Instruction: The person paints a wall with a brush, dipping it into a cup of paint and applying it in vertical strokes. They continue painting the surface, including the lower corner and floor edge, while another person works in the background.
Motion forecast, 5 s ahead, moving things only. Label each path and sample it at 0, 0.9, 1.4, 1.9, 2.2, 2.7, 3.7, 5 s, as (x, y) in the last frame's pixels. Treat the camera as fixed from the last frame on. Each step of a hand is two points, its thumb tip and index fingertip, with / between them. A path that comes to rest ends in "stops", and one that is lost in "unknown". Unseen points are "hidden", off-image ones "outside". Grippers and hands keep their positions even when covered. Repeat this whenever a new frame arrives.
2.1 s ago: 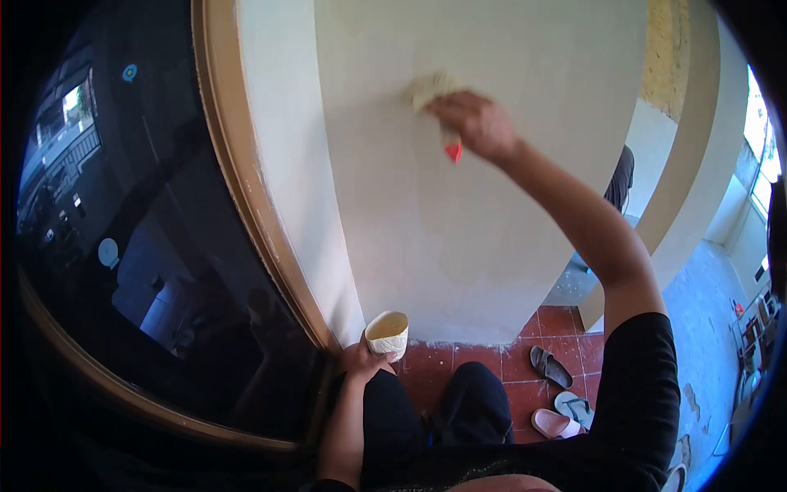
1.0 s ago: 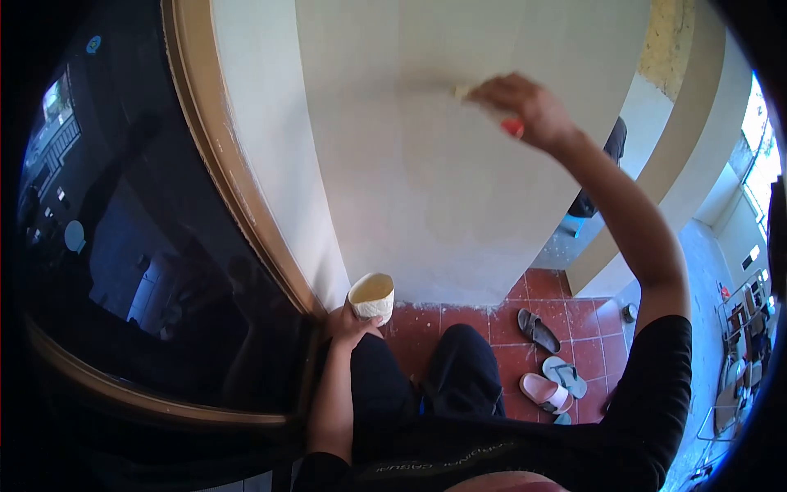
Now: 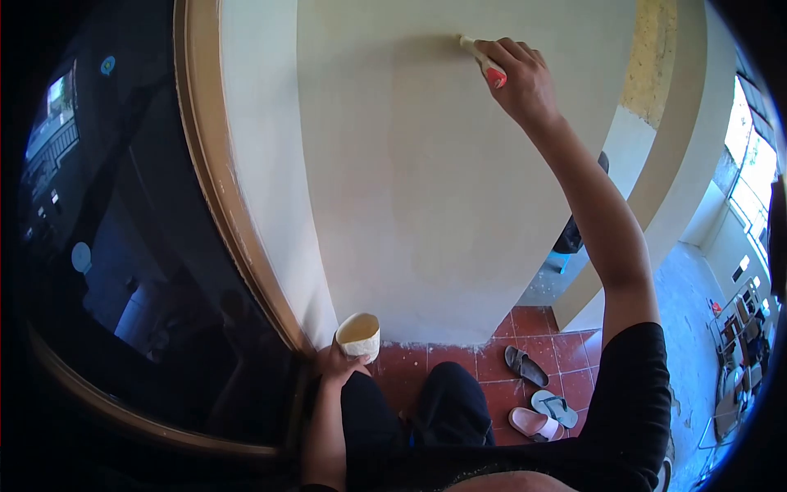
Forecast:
paintbrush with red-tipped handle: (480, 58) (437, 167) (413, 255) (403, 299) (409, 264) (411, 311) (484, 406) (416, 239)
cream plastic paint cup: (358, 337) (361, 337) (360, 337) (359, 338) (359, 338) (361, 338) (367, 319) (364, 324)
left hand: (368, 354)/(353, 329) (369, 357)/(353, 328) (370, 359)/(353, 327) (368, 359)/(353, 329) (367, 355)/(357, 335) (367, 360)/(357, 342) (374, 338)/(363, 312) (371, 341)/(361, 313)
right hand: (488, 61)/(481, 47) (440, 173)/(432, 159) (416, 259)/(411, 253) (406, 301)/(402, 296) (414, 269)/(412, 260) (415, 315)/(413, 309) (495, 398)/(490, 401) (410, 233)/(421, 233)

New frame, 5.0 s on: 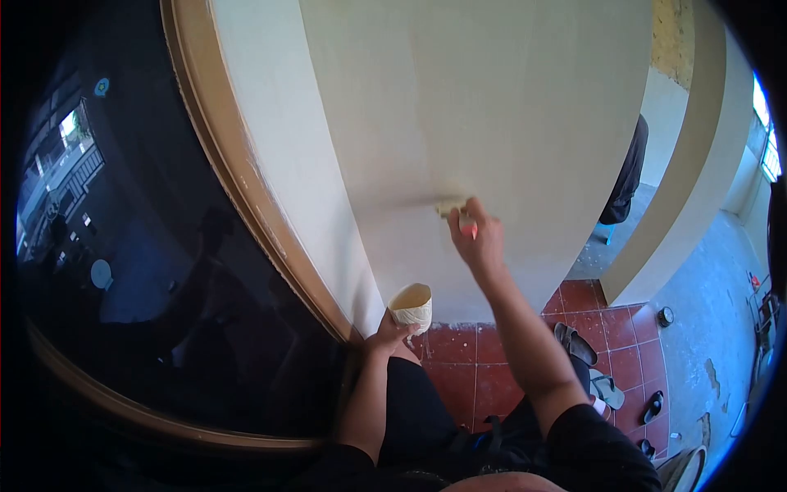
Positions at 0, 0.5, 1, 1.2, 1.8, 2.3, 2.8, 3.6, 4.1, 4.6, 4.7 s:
paintbrush with red-tipped handle: (460, 216) (448, 69) (461, 279) (476, 215) (465, 268) (481, 274) (529, 210) (522, 172) (491, 201) (491, 222) (491, 234)
cream plastic paint cup: (411, 309) (410, 308) (393, 303) (391, 305) (403, 310) (404, 311) (404, 311) (409, 312) (406, 309) stops
left hand: (419, 326)/(407, 297) (417, 325)/(406, 297) (402, 320)/(390, 297) (399, 321)/(387, 299) (411, 331)/(398, 302) (412, 331)/(402, 303) (412, 333)/(402, 305) (416, 331)/(407, 303) (413, 326)/(401, 299) stops
right hand: (453, 210)/(465, 209) (430, 53)/(438, 50) (456, 275)/(460, 276) (476, 206)/(480, 211) (460, 266)/(460, 265) (477, 277)/(477, 277) (524, 206)/(523, 208) (514, 171)/(514, 171) (491, 186)/(486, 195) (482, 217)/(480, 220) (487, 222)/(493, 216)

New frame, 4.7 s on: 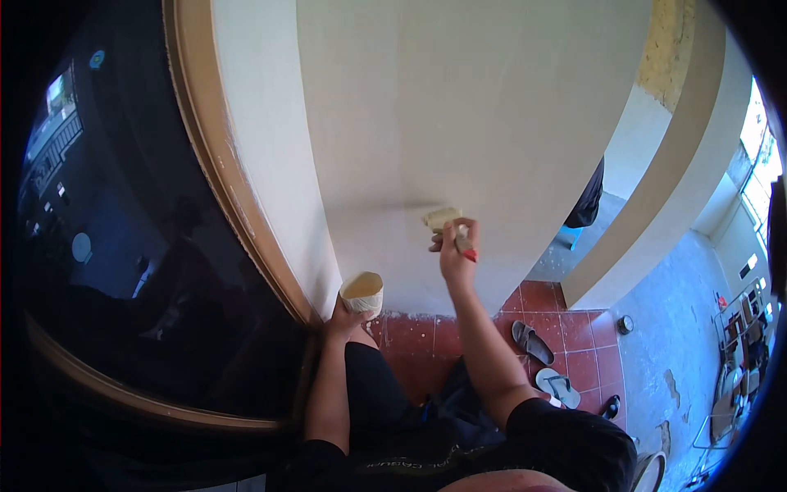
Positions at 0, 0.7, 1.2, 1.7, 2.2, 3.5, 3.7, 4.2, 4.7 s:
paintbrush with red-tipped handle: (451, 230) (484, 80) (505, 39) (446, 188) (446, 65) (411, 14) (414, 148) (494, 22) (493, 35)
right hand: (448, 218)/(454, 213) (492, 99)/(470, 81) (506, 46)/(499, 33) (455, 194)/(445, 189) (455, 79)/(435, 73) (410, 17)/(398, 7) (428, 159)/(412, 153) (499, 30)/(489, 20) (492, 37)/(489, 24)

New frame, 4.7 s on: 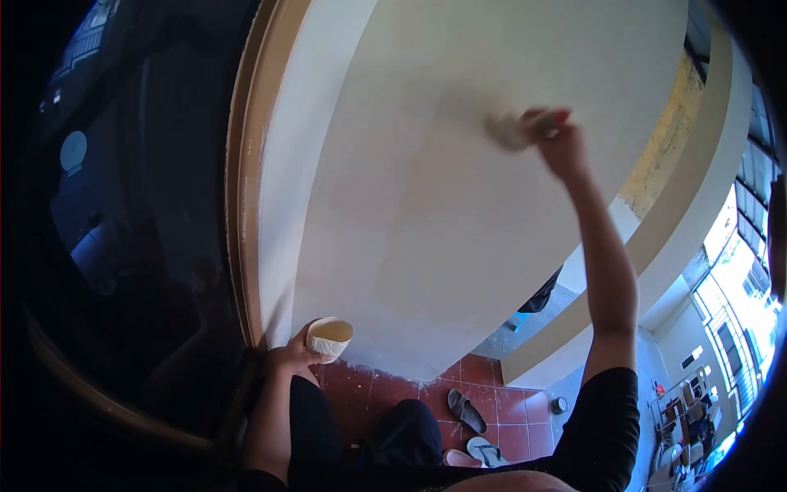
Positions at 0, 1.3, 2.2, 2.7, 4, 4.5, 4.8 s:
paintbrush with red-tipped handle: (526, 127) (404, 311) (401, 356) (445, 331) (424, 327) (391, 345) (397, 303)
left hand: (330, 360)/(323, 322) (332, 365)/(325, 327) (329, 366)/(325, 336) stops
right hand: (524, 128)/(526, 116) (405, 323)/(401, 318) (411, 353)/(409, 350) (450, 330)/(450, 330) (420, 324)/(424, 328) (389, 339)/(392, 344) (394, 298)/(398, 304)

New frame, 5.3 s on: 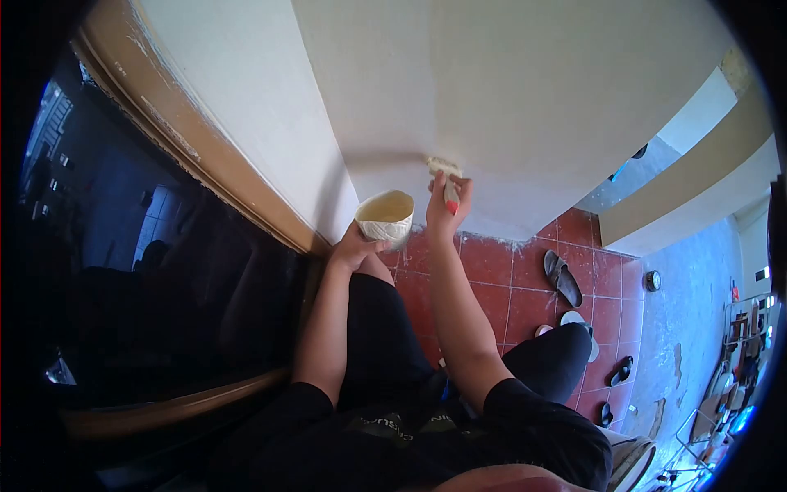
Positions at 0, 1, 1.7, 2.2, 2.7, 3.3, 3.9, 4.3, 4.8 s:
paintbrush with red-tipped handle: (448, 181) (605, 123) (569, 275) (669, 403) (670, 438) hidden hidden hidden (579, 65)
cream plastic paint cup: (385, 218) (392, 225) (616, 334) hidden hidden hidden outside hidden hidden
left hand: (388, 244)/(381, 209) (397, 252)/(390, 208) (595, 410)/(606, 253) unknown
right hand: (442, 174)/(448, 179) (609, 110)/(610, 116) (570, 266)/(573, 266) (640, 404)/(630, 412) (678, 423)/(673, 427) unknown

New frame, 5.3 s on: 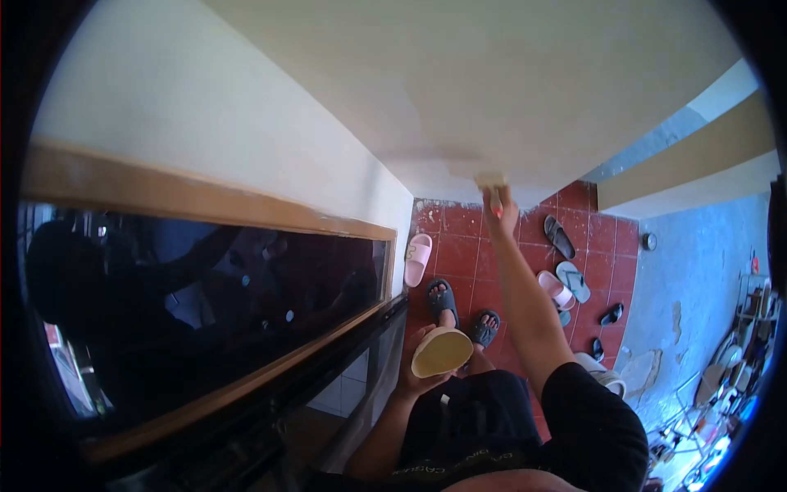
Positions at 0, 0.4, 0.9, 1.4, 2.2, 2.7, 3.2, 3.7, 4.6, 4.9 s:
paintbrush with red-tipped handle: (494, 192) (544, 366) (569, 351) (512, 335) outside outside outside outside outside outside
cream plastic paint cup: (441, 353) (455, 377) (525, 398) (418, 412) (406, 464) (435, 457) (449, 449) (448, 449) (433, 453) (430, 470)
left hand: (455, 373)/(424, 331) (459, 399)/(434, 356) (516, 430)/(518, 375) (441, 440)/(408, 391) (426, 474)/(351, 444) (443, 464)/(408, 448) (453, 462)/(425, 437) (450, 463)/(417, 435) (446, 475)/(395, 427) (447, 491)/(389, 443)
right hand: (486, 190)/(496, 185) (538, 362)/(549, 357) (569, 347)/(567, 352) (511, 346)/(511, 326) outside outside outside outside outside outside

